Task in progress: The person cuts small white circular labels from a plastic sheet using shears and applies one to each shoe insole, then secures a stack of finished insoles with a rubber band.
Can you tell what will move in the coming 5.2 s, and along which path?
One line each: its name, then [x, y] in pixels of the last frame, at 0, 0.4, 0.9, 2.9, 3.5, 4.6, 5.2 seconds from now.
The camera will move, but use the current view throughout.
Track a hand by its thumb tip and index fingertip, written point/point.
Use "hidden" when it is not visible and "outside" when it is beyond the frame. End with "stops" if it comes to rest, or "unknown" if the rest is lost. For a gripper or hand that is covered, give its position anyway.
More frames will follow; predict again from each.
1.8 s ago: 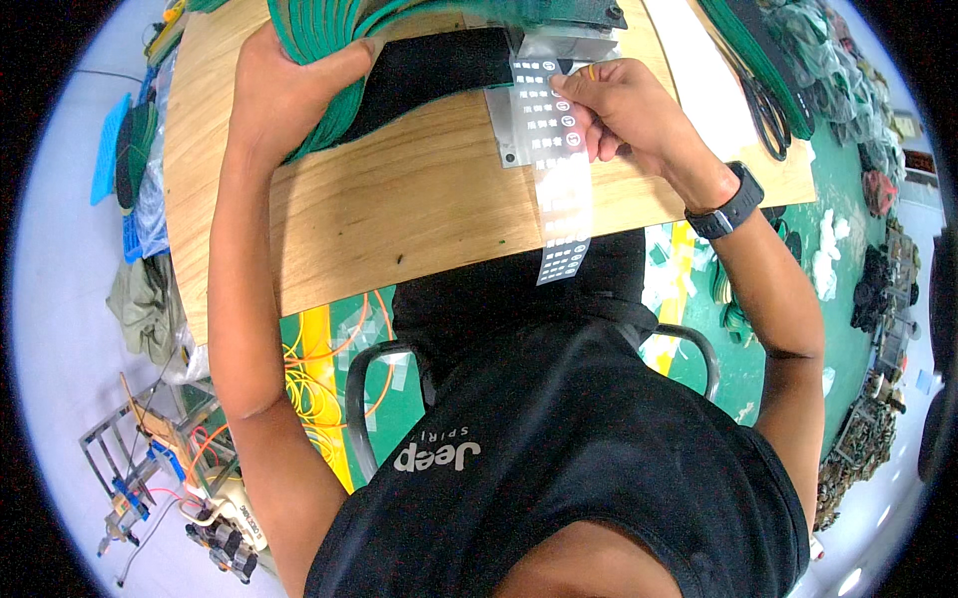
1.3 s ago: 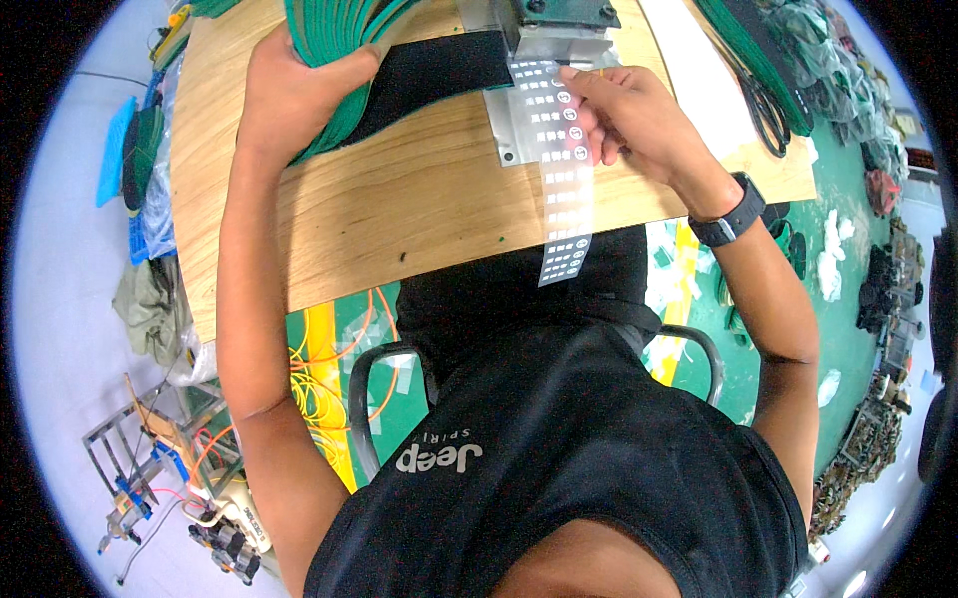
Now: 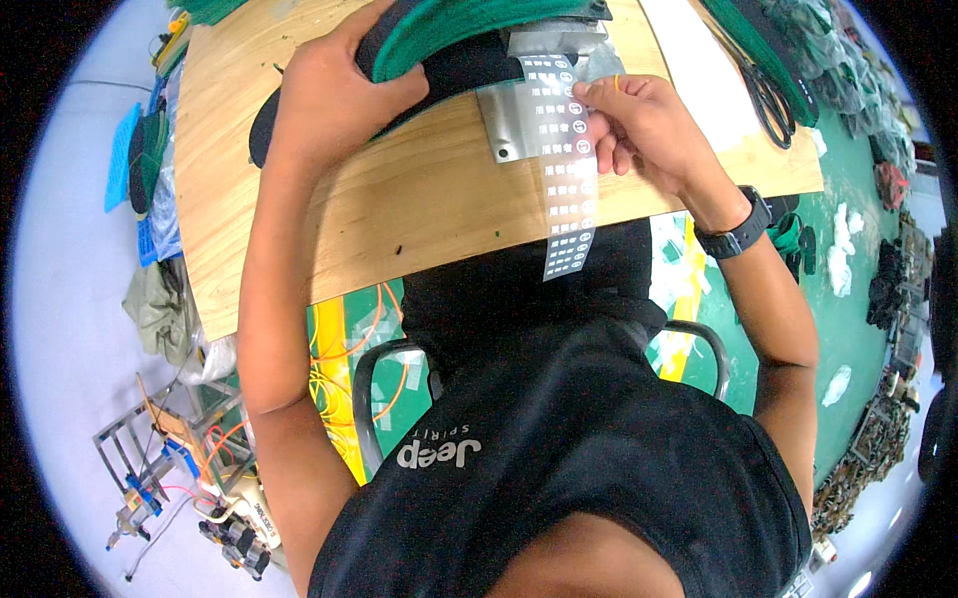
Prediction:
stack of green and black insoles with white logos: [427, 42] [393, 68] [366, 127] [306, 210] [292, 216] [472, 561] [671, 211]
small stack of green and black insoles: [763, 52] [763, 52] [747, 25] [243, 209] [194, 263] hidden hidden
clear plastic strip of white labels: [566, 161] [641, 131] [652, 53] stops
yellow rubber band: [615, 82] hidden hidden [338, 95] [278, 115] [460, 440] [691, 107]
left hand: [416, 72]/[402, 26] [369, 115]/[339, 51] [356, 158]/[319, 106] [162, 300]/[152, 216] [206, 324]/[189, 192] [434, 403]/[467, 389] [381, 162]/[412, 137]
right hand: [580, 90]/[583, 122] [643, 26]/[630, 41] outside/[761, 14] [370, 219]/[294, 109] [324, 228]/[221, 126] [558, 533]/[447, 497] [695, 258]/[793, 117]

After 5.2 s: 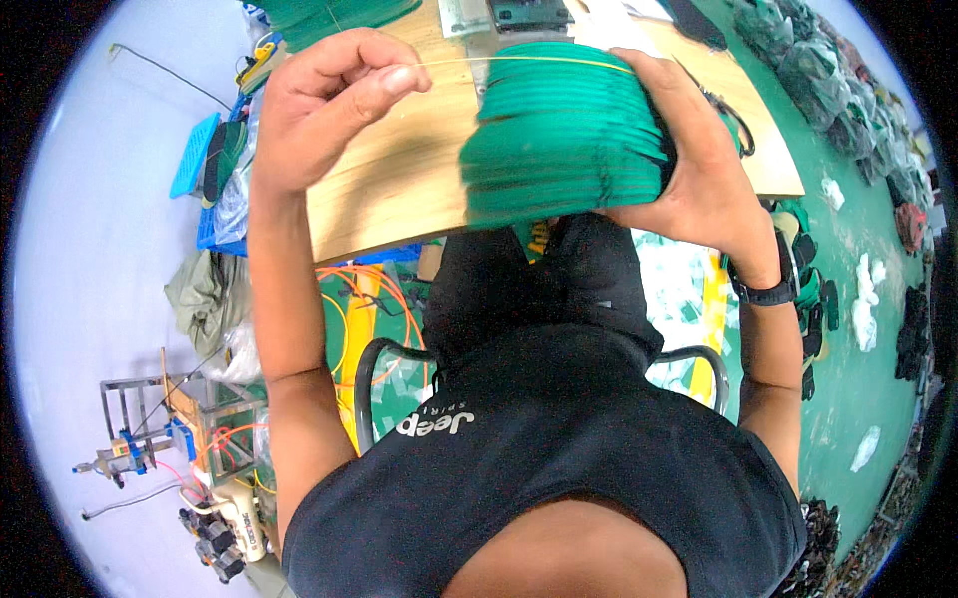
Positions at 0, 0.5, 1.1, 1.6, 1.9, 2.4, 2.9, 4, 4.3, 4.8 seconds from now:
stack of green and black insoles with white logos: [569, 138] [664, 122] [702, 127] [773, 232] [797, 304] [837, 326] hidden hidden hidden hidden
yellow rubber band: [531, 60] [679, 157] [725, 149] [764, 215] [816, 293] hidden hidden hidden hidden hidden
stack of green insoles with plain black top: [223, 158] [223, 158] [223, 158] [223, 158] [223, 158] [223, 158] [223, 158] [231, 161] [237, 163] [248, 151]
left hand: [399, 85]/[412, 83] [591, 240]/[593, 204] [678, 181]/[599, 46] [758, 248]/[763, 166] [720, 549]/[741, 549] outside/[751, 594] [517, 219]/[518, 220] [222, 172]/[204, 178] [247, 171]/[232, 165] [260, 153]/[230, 149]
right hand: [614, 186]/[617, 52] [652, 160]/[734, 70] [852, 157]/[818, 87] [778, 243]/[782, 197] [819, 311]/[807, 290] [873, 338]/[862, 342] [775, 178]/[791, 160] [356, 275]/[348, 215] stops

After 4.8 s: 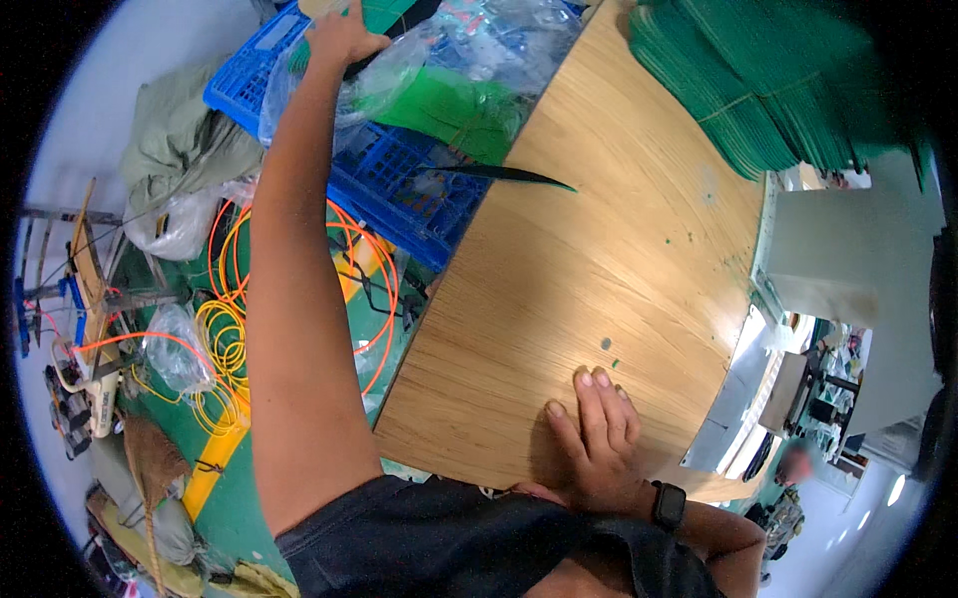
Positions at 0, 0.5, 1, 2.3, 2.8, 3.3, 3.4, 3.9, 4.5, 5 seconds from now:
stack of green insoles with plain black top: [374, 21] [315, 3] [622, 394] [696, 365] [691, 451] [691, 482] [684, 474] [689, 455] [684, 469] [688, 447]
stack of green insoles with tan top: hidden hidden [618, 448] [639, 300] [682, 270] stops
right hand: [523, 486]/[555, 403] [524, 470]/[558, 395] [625, 456]/[694, 372] [682, 408]/[712, 372] [679, 481]/[715, 431] [670, 481]/[710, 459] [673, 487]/[719, 468] [692, 471]/[735, 449] [682, 474]/[734, 449] [729, 453]/[736, 429]

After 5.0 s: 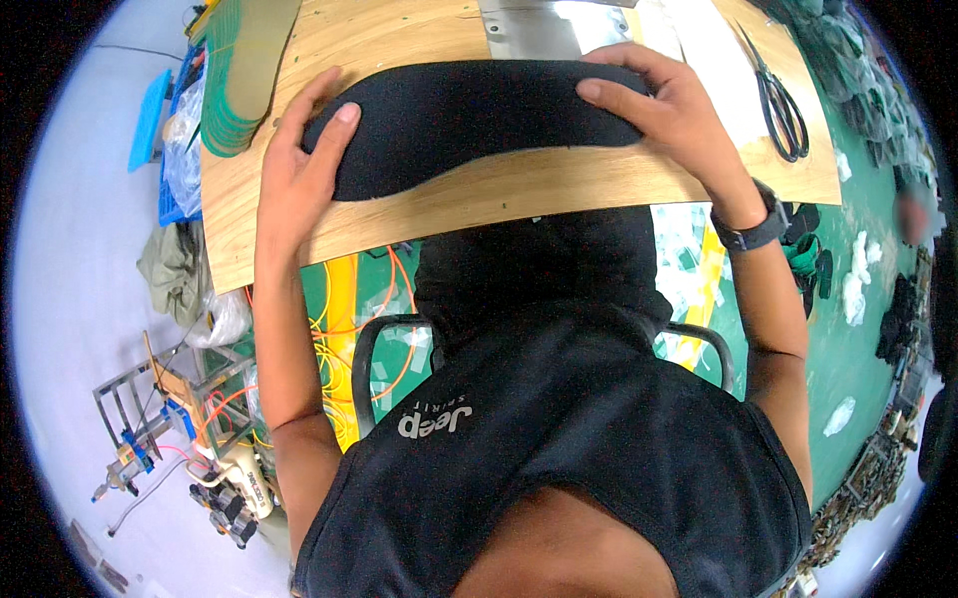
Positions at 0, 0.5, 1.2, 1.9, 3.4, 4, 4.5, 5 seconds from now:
clear plastic strip of white labels: [659, 37] [659, 37] [659, 37] hidden [719, 169] [593, 189] [610, 176] [609, 175]
black shears: [775, 99] [775, 99] [775, 99] [775, 99] [775, 99] [766, 91] [791, 202] [666, 275]
stack of green insoles with plain black top: [472, 117] [476, 111] [470, 111] [459, 54] [469, 45] stops
left hand: [339, 109]/[332, 79] [355, 163]/[328, 80] [361, 193]/[334, 90] [365, 118]/[325, 29] [599, 58]/[622, 148] [603, 120]/[608, 122] [609, 137]/[616, 128] [611, 133]/[612, 140]
right hand: [599, 85]/[591, 57] [594, 146]/[613, 55] [607, 150]/[624, 66] [598, 68]/[610, 18] [720, 147]/[721, 130] [773, 107]/[787, 94] [801, 239]/[768, 179] [668, 304]/[643, 249]

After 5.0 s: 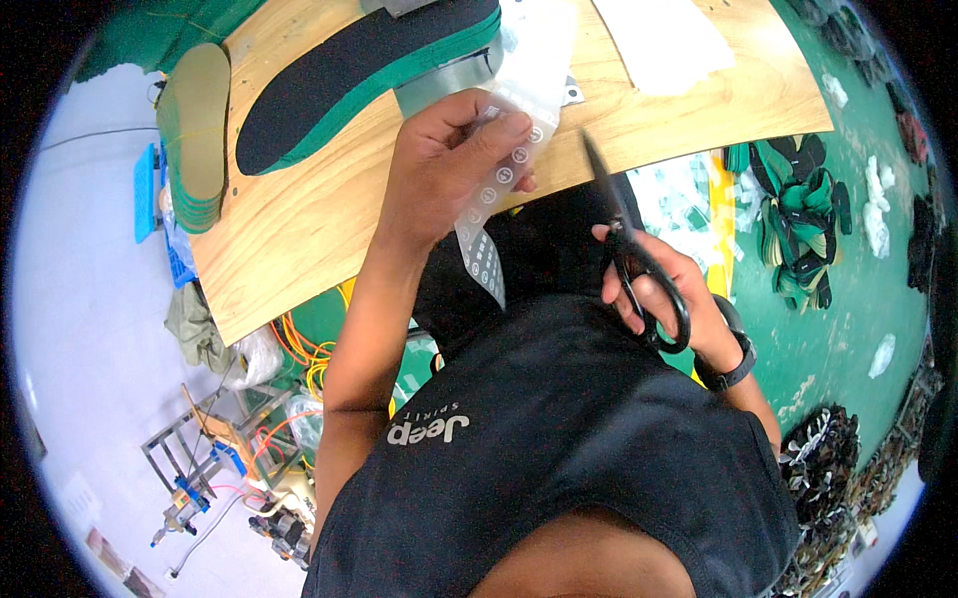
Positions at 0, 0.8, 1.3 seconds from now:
clear plastic strip of white labels: [501, 172] [475, 197] [491, 204]
black shears: [632, 254] [609, 233] [608, 226]
left hand: [514, 121]/[524, 126] [505, 121]/[519, 123] [529, 139]/[523, 151]
right hand: [630, 288]/[605, 230] [609, 284]/[583, 199] [608, 279]/[584, 198]

